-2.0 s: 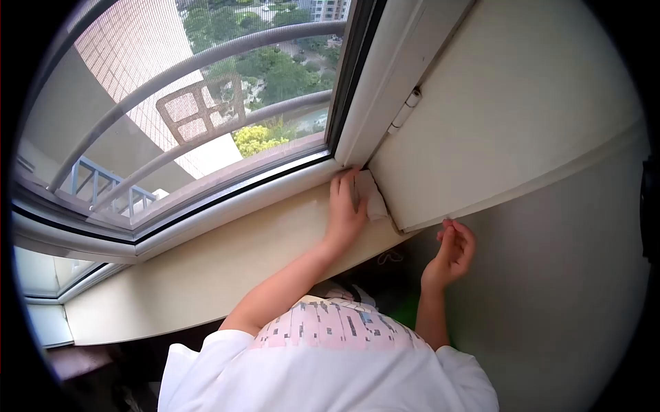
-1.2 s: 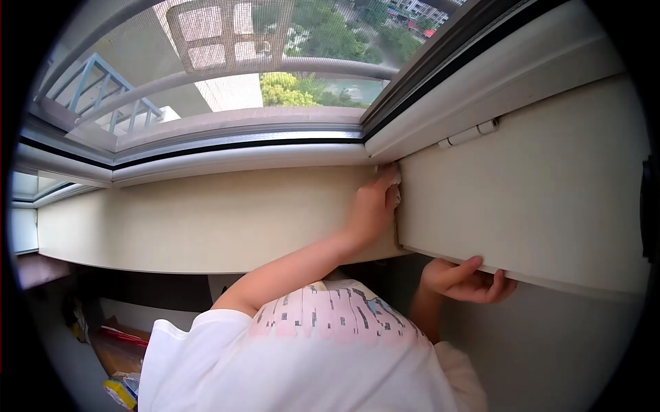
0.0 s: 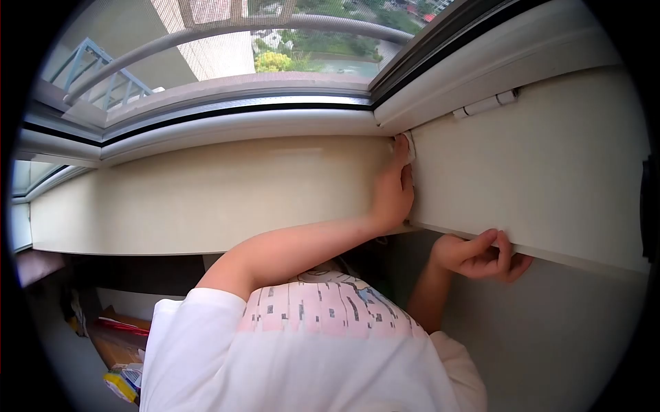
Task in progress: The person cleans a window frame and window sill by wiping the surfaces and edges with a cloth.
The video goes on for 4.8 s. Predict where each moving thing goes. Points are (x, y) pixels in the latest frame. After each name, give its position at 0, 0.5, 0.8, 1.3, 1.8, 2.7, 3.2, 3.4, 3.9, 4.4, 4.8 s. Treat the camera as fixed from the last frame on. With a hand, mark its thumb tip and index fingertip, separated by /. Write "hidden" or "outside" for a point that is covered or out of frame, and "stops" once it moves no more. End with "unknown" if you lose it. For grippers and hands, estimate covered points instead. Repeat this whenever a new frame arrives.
small white cloth: (409, 150) (423, 191) (418, 154) (410, 151) (424, 182) (419, 145) (430, 213) (415, 150) (422, 222) (422, 198) (415, 149)
left hand: (407, 170)/(403, 138) (413, 217)/(424, 180) (418, 177)/(417, 138) (404, 185)/(399, 150) (419, 205)/(422, 167) (421, 167)/(418, 132) (421, 245)/(430, 202) (416, 182)/(410, 137) (412, 231)/(425, 211) (418, 211)/(426, 188) (422, 163)/(420, 141)

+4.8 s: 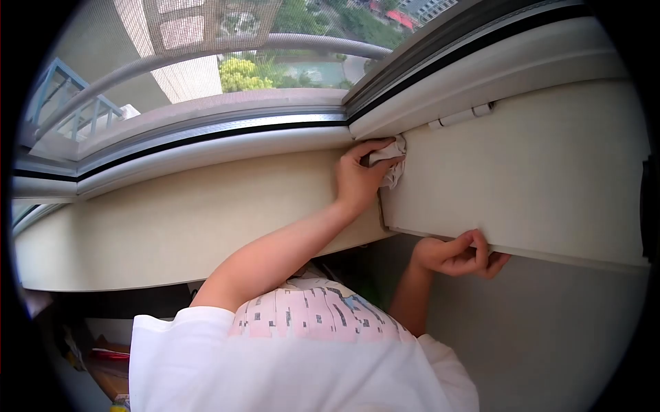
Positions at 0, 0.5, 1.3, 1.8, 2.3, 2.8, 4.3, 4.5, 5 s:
small white cloth: (391, 159) (407, 185) (406, 169) (422, 222) (439, 223) (418, 151) (437, 228) (447, 220) (454, 242)
left hand: (398, 172)/(396, 150) (404, 198)/(410, 172) (410, 183)/(413, 156) (412, 233)/(431, 219) (428, 224)/(442, 201) (422, 163)/(421, 132) (424, 237)/(446, 225) (426, 226)/(457, 215) (434, 245)/(463, 242)
right hand: (473, 235)/(475, 230) (474, 234)/(475, 230) (474, 237)/(477, 231) (475, 265)/(495, 246) (476, 260)/(493, 242) (477, 257)/(491, 240) (478, 259)/(492, 246) (478, 260)/(492, 246) (477, 269)/(494, 251)

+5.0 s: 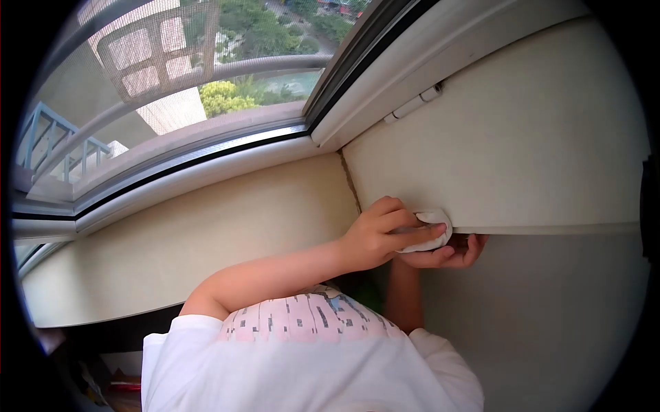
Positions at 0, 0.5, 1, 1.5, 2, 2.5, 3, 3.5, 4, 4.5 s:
small white cloth: (429, 231) (436, 224) (443, 197) (428, 126) (437, 118) (481, 203) (487, 177) (463, 101) (491, 142) (525, 223)
left hand: (410, 237)/(436, 229) (421, 233)/(447, 219) (432, 216)/(451, 191) (422, 154)/(433, 112) (419, 145)/(442, 106) (461, 219)/(497, 195) (461, 204)/(498, 159) (450, 117)/(469, 82) (455, 165)/(501, 126) (490, 249)/(531, 218)
right hand: (457, 254)/(473, 234) (451, 251)/(471, 230) (445, 252)/(470, 228) (448, 250)/(467, 228) (448, 250)/(466, 229) (450, 251)/(465, 229) (448, 253)/(462, 230) (445, 246)/(461, 228) (440, 248)/(454, 226) (444, 246)/(451, 224)

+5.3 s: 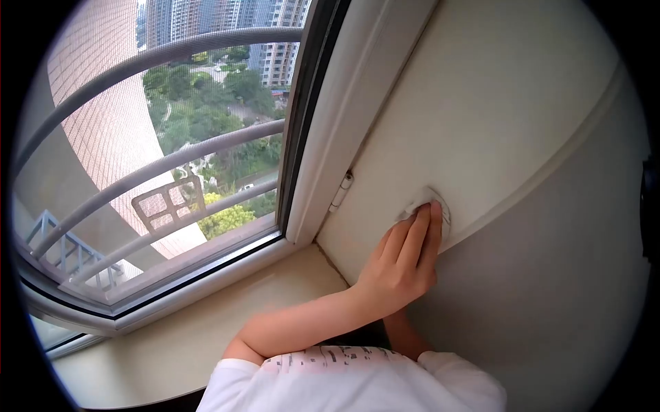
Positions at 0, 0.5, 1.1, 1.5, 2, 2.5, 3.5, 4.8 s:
small white cloth: (430, 211) (399, 174) (376, 154) (408, 162) (464, 217) (447, 164) (412, 116) (436, 102)
left hand: (421, 258)/(432, 204) (390, 204)/(405, 167) (367, 184)/(383, 149) (388, 197)/(409, 161) (443, 250)/(471, 227) (435, 204)/(459, 171) (400, 149)/(426, 117) (415, 138)/(446, 102)

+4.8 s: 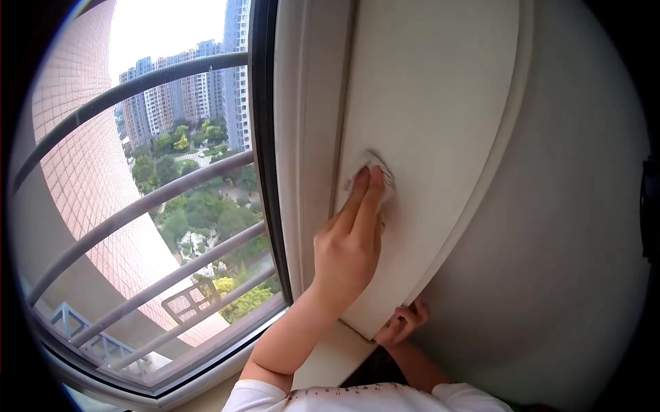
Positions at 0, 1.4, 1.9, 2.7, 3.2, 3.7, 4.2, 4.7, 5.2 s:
small white cloth: (372, 174) (366, 138) (444, 157) (376, 120) (463, 137) (476, 116) (414, 98) (385, 73) (429, 77)
left hand: (366, 210)/(379, 173) (367, 172)/(379, 137) (427, 191)/(458, 158) (376, 150)/(385, 115) (451, 177)/(481, 145) (466, 156)/(496, 121) (409, 130)/(428, 94) (379, 102)/(394, 66) (421, 111)/(440, 76)
right hand: (393, 321)/(395, 308) (402, 314)/(401, 302) (403, 313)/(403, 301) stops

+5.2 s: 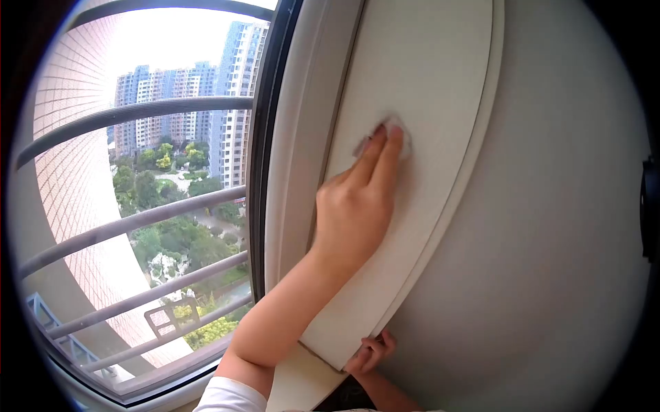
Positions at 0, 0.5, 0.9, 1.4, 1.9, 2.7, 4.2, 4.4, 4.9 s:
small white cloth: (388, 137) (443, 135) (379, 106) (358, 83) (407, 79) (381, 26) outside (517, 112) (262, 388)
left hand: (377, 169)/(397, 136) (429, 173)/(463, 142) (369, 139)/(386, 101) (355, 114)/(369, 83) (397, 108)/(412, 74) (381, 45)/(389, 23) (490, 22)/(498, 14) (502, 153)/(522, 131) (265, 390)/(256, 377)
right hand: (363, 350)/(363, 339) (364, 348)/(362, 339) (365, 347)/(364, 338) (366, 347)/(363, 338) (362, 348)/(359, 339) (366, 346)/(362, 339) (367, 349)/(364, 340) (364, 346)/(365, 337) (270, 387)/(262, 367)

